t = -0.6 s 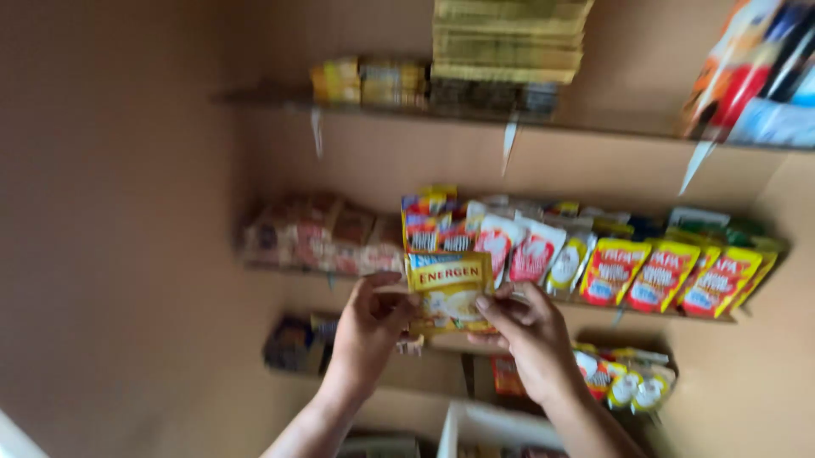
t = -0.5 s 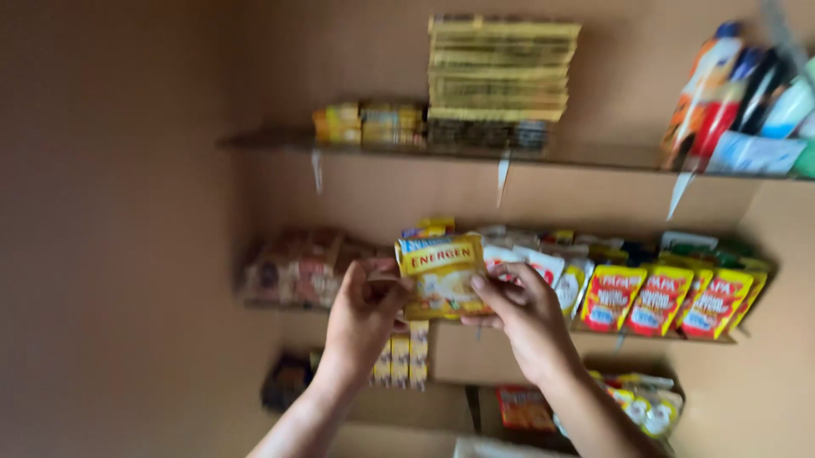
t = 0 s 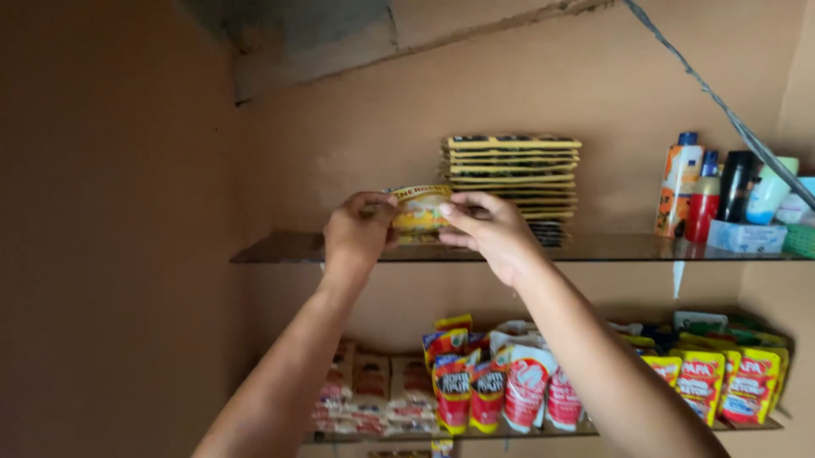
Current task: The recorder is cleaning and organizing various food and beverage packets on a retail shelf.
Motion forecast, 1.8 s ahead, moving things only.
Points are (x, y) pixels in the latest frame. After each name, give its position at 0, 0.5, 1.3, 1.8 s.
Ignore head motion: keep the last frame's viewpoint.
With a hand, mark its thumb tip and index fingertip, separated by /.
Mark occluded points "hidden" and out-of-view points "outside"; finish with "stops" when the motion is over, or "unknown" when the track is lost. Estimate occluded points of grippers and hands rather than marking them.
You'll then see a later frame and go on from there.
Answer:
yellow Energen sachet: (420, 209) (421, 195) (412, 193) (408, 190)
left hand: (394, 203)/(394, 203) (400, 203)/(399, 188) (398, 212)/(393, 191) (377, 221)/(371, 213)
right hand: (451, 210)/(450, 203) (437, 208)/(440, 197) (427, 221)/(431, 201) (432, 221)/(434, 197)

